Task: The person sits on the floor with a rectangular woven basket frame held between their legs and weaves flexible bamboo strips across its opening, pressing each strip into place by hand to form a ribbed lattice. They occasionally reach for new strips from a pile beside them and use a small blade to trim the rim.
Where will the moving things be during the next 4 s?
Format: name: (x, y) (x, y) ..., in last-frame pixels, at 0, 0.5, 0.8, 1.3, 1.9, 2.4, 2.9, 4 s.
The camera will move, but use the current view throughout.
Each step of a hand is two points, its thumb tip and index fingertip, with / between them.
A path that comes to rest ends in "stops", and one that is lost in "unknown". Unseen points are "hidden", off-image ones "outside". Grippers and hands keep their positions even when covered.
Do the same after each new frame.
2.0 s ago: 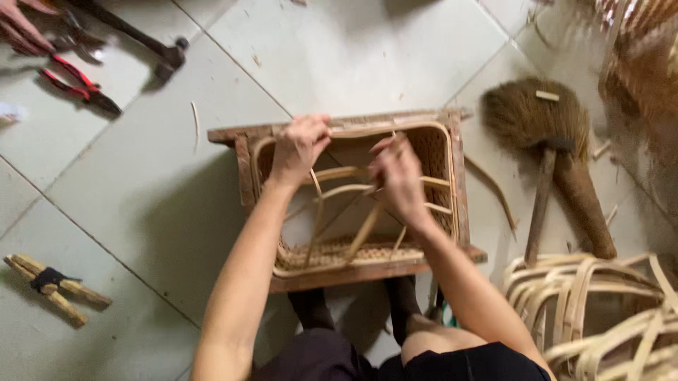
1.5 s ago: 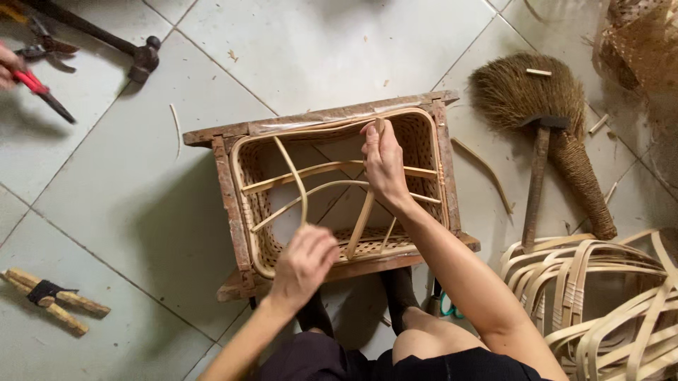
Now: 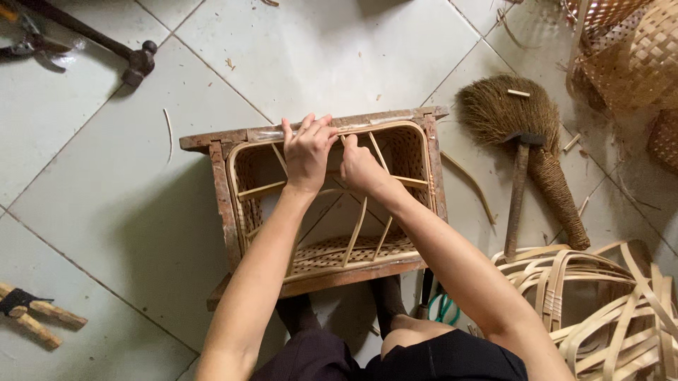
wooden mold with woven basket: (328, 199) (322, 203) (326, 204) (334, 201) (338, 199) (333, 200) (326, 211) (344, 185)
square-headed hammer with wooden handle: (519, 188) (519, 188) (519, 188) (519, 188) (519, 188) (519, 188) (519, 188) (272, 152)
left hand: (333, 136)/(333, 131) (331, 142)/(331, 136) (291, 150)/(304, 141) (302, 140)/(297, 137) (305, 138)/(303, 136) (299, 135)/(301, 136) (247, 157)/(260, 147) (264, 253)/(235, 221)
right hand: (342, 154)/(345, 140) (339, 155)/(340, 142) (447, 118)/(450, 106) (472, 129)/(470, 118) (327, 145)/(319, 149) (312, 155)/(314, 154) (477, 165)/(470, 154) (303, 167)/(288, 140)

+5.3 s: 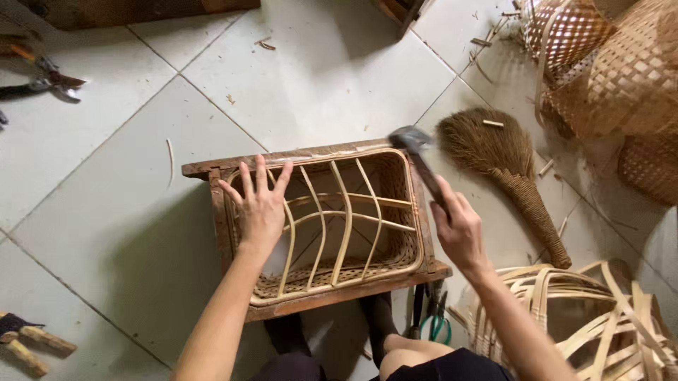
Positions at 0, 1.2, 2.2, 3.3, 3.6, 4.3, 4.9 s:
wooden mold with woven basket: (323, 224) (317, 225) (325, 213) (334, 205) (335, 205) (328, 226) (325, 231)
square-headed hammer with wooden handle: (429, 180) (447, 231) (419, 303) (298, 279) (286, 238) (456, 129) (447, 177)
left hand: (271, 191)/(290, 160) (233, 266)/(206, 233) (247, 284)/(225, 252) (213, 251)/(236, 242) (245, 265)/(232, 242) (293, 164)/(311, 140) (287, 170)/(314, 164)
right hand: (433, 204)/(439, 176) (450, 263)/(459, 235) (437, 323)/(432, 297) (334, 283)/(303, 262) (314, 250)/(298, 227) (446, 151)/(463, 147) (443, 192)/(448, 173)

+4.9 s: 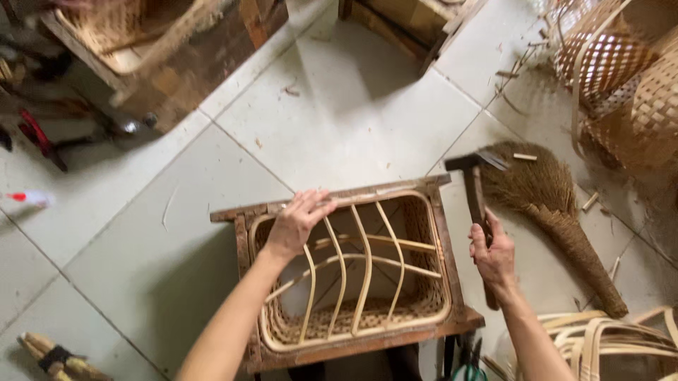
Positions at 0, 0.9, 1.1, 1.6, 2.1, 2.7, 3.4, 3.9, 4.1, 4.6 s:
wooden mold with woven basket: (350, 270) (351, 272) (351, 271) (352, 276) (349, 227) (346, 279) (339, 282) (339, 282) (341, 281) (353, 272)
square-headed hammer with wooden handle: (478, 212) (441, 211) (493, 202) (486, 237) (486, 237) (486, 237) (554, 269) (451, 301) (435, 325) (350, 299)
wide bamboo strip: (368, 265) (368, 265) (368, 265) (371, 267) (364, 263) (355, 259) (348, 254) stops
thin bamboo strip: (343, 270) (343, 270) (343, 270) (346, 273) (341, 268) (335, 261) (329, 256) stops
left hand: (311, 207)/(338, 201) (312, 208)/(337, 199) (245, 222)/(225, 199) (248, 292)/(245, 265) (224, 275)/(218, 257) (233, 288)/(231, 283) (253, 284)/(224, 266) (256, 284)/(226, 268) (256, 283)/(225, 266) (260, 275)/(230, 259)
right hand: (474, 227)/(479, 207) (447, 235)/(454, 210) (484, 224)/(496, 216) (441, 241)/(444, 230) (490, 235)/(491, 216) (451, 242)/(450, 228) (580, 236)/(577, 256) (448, 308)/(454, 322) (414, 320)/(425, 330) (350, 318)/(364, 320)

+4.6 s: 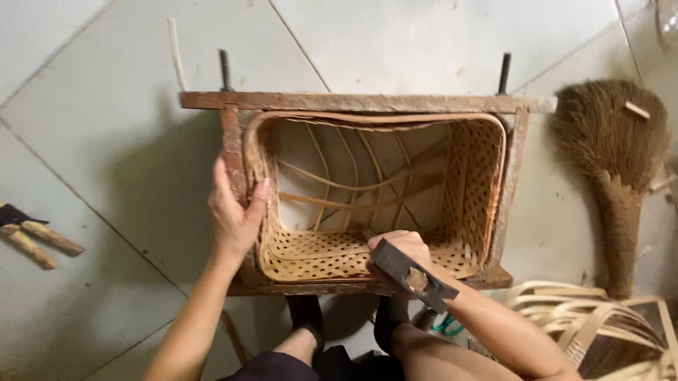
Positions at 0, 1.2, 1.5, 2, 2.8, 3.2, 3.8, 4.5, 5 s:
wooden mold with woven basket: (371, 195) (364, 188) (360, 187) (357, 192) (339, 168) (342, 163) (355, 134) (76, 185) (65, 191)
square-headed hammer with wooden handle: (397, 265) (594, 128) (544, 192) (539, 195) stops
wide bamboo strip: (379, 180) (379, 180) (379, 180) (389, 180) (367, 165) (368, 172) (344, 90) (36, 161) outside
thin bamboo strip: (356, 178) (356, 178) (356, 178) (362, 176) (334, 167) (337, 177) (311, 128) (76, 174) outside
left hand: (264, 180)/(226, 148) (224, 164)/(221, 143) (230, 182)/(233, 159) (216, 159)/(231, 150) (222, 189)/(215, 171) (313, 110)/(308, 80) (398, 146)/(392, 105) (226, 185)/(212, 155) (105, 213)/(89, 177)
right hand: (370, 262)/(386, 267) (593, 110)/(589, 111) (525, 151)/(550, 142) (483, 183)/(481, 170) (459, 171)/(464, 153) (458, 166)/(463, 145) (454, 152)/(448, 130) (340, 205)/(325, 180) (584, 236)/(646, 215)

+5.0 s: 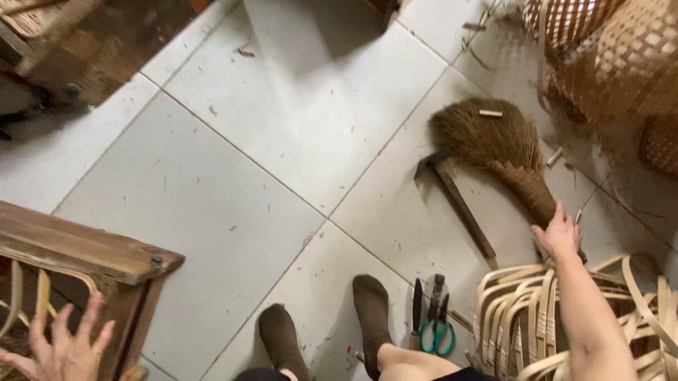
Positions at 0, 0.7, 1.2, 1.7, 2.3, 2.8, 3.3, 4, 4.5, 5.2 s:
wooden mold with woven basket: (69, 302) (47, 307) (66, 317) (44, 305) (11, 300) outside outside (3, 281) (48, 266) (117, 245)
straw hand broom: (514, 175) (573, 155) (354, 357) (430, 182) (232, 351) (337, 154) (320, 145) (291, 123) (331, 81) (415, 138)
wide bamboo strip: (15, 279) outside outside outside outside outside outside outside hidden hidden
left hand: (105, 325)/(91, 294) (156, 300)/(104, 263) (149, 295)/(89, 261) (154, 292)/(96, 258) (167, 266)/(112, 239) (172, 279)/(115, 247) (150, 291)/(121, 267) (146, 306)/(131, 276) unknown
right hand: (525, 220)/(561, 186) (588, 221)/(628, 186) (440, 333)/(409, 299) (496, 206)/(497, 178) (315, 309)/(303, 287) (408, 187)/(406, 162) (347, 184)/(356, 160) (308, 171)/(325, 143) (357, 134)/(368, 105) (446, 189)/(445, 161)

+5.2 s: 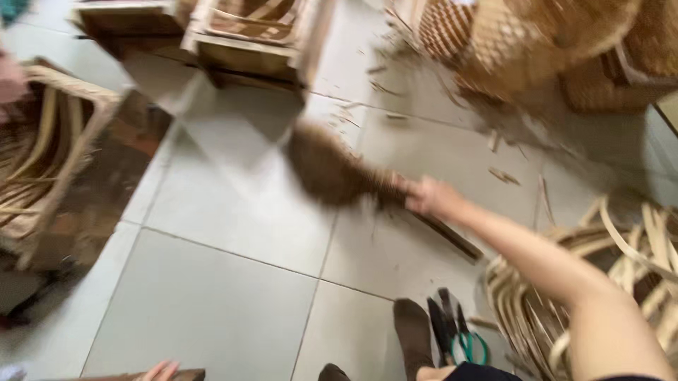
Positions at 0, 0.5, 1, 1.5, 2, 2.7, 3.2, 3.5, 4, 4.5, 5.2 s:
square-headed hammer with wooden handle: (445, 233) (388, 224) (397, 251) (339, 287) (339, 287) (334, 282) (301, 260) (315, 294) stops
straw hand broom: (350, 178) (374, 167) (468, 189) (547, 210) (491, 224) (482, 333) (461, 205) (422, 227) (501, 257) (485, 195) (435, 136)
green-handled scissors: (468, 342) (468, 342) (468, 342) (468, 342) (473, 369) outside stops
left hand: (177, 362)/(183, 337) (422, 241)/(427, 230) (383, 261)/(402, 247) (381, 314)/(395, 299) (448, 348)/(445, 344) (330, 291)/(332, 272) (294, 270)/(297, 253) (308, 299)/(323, 282) (319, 297)/(330, 281) stops
right hand: (405, 203)/(393, 180) (437, 269)/(448, 242) (467, 273)/(472, 257) (537, 311)/(552, 290) (524, 355)/(548, 318) (590, 367)/(535, 314) (525, 232)/(504, 196) (486, 225)/(460, 209) (487, 303)/(480, 299) (477, 231)/(465, 237) (484, 186)/(464, 152)

